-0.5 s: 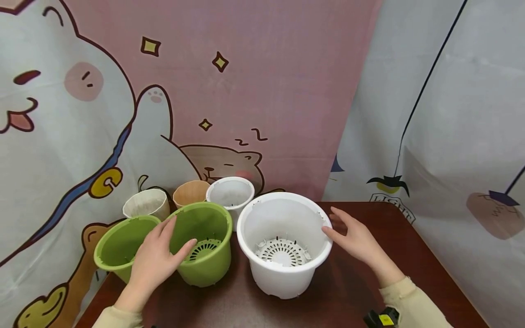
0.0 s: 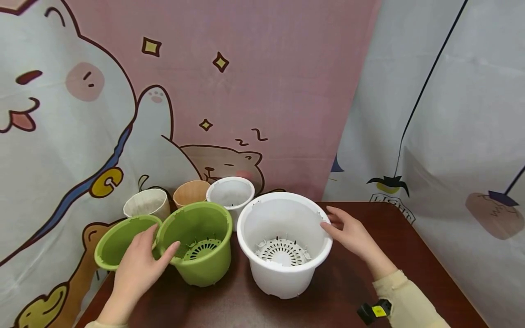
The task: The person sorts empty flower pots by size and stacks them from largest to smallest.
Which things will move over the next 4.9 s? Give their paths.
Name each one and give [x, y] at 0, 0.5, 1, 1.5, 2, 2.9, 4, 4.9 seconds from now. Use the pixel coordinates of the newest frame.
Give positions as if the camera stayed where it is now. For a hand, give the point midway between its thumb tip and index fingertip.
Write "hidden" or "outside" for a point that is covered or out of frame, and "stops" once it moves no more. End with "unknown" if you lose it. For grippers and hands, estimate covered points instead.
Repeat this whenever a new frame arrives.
large green flower pot: [196, 244] [196, 244] [196, 244] [196, 244] [197, 244] [198, 246] [179, 220] [202, 185]
left hand: [172, 235] [161, 233] [166, 229] [167, 232] [169, 235] [168, 237] [140, 213] [160, 177]

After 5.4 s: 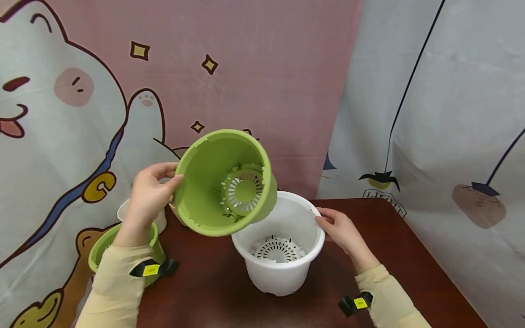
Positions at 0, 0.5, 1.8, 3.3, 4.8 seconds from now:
large green flower pot: [226, 183] [252, 189] [277, 224] [276, 230] [277, 230]
left hand: [189, 172] [218, 173] [249, 204] [253, 199] [228, 213]

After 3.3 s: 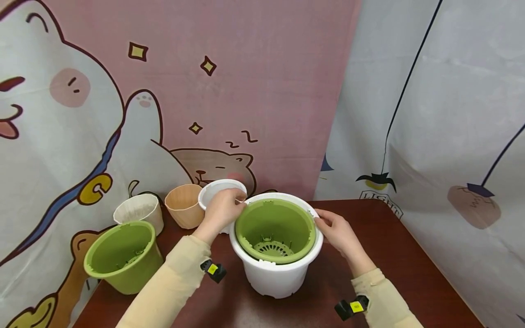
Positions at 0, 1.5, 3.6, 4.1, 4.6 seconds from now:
left hand: [251, 201] [227, 215] [92, 235] [77, 247] [86, 253]

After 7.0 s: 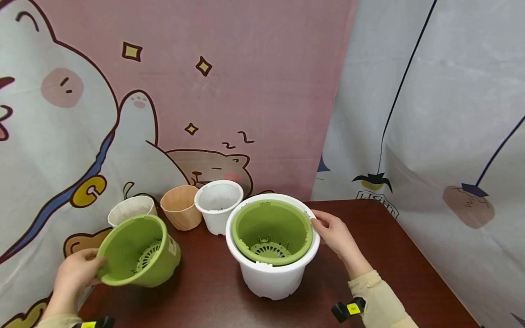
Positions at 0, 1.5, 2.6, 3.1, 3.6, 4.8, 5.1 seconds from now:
medium green flower pot: [139, 251] [172, 204] [213, 189] [233, 191] [249, 201] [267, 219] [270, 221]
left hand: [108, 256] [143, 200] [185, 182] [206, 181] [226, 187] [247, 202] [250, 205]

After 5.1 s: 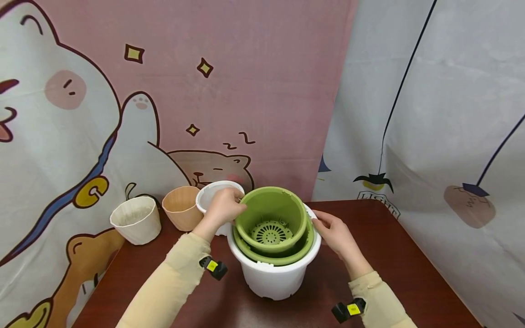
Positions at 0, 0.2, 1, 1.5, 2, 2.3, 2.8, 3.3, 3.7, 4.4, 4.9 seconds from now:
left hand: [251, 205] [253, 208] [255, 210] [255, 208] [253, 205] [245, 202] [232, 204] [228, 205] [232, 209] [234, 211] [234, 214]

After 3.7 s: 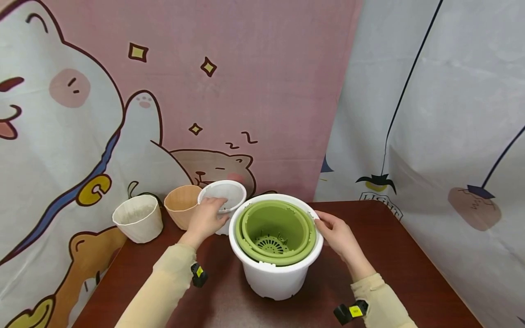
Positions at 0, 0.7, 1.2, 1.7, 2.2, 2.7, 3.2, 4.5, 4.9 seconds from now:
small white flower pot: [222, 206] [222, 206] [222, 205] [222, 207] [220, 211] [217, 217] [215, 210] [209, 185] [208, 173]
left hand: [234, 209] [236, 210] [236, 214] [233, 216] [228, 219] [224, 219] [220, 213] [208, 189] [207, 179]

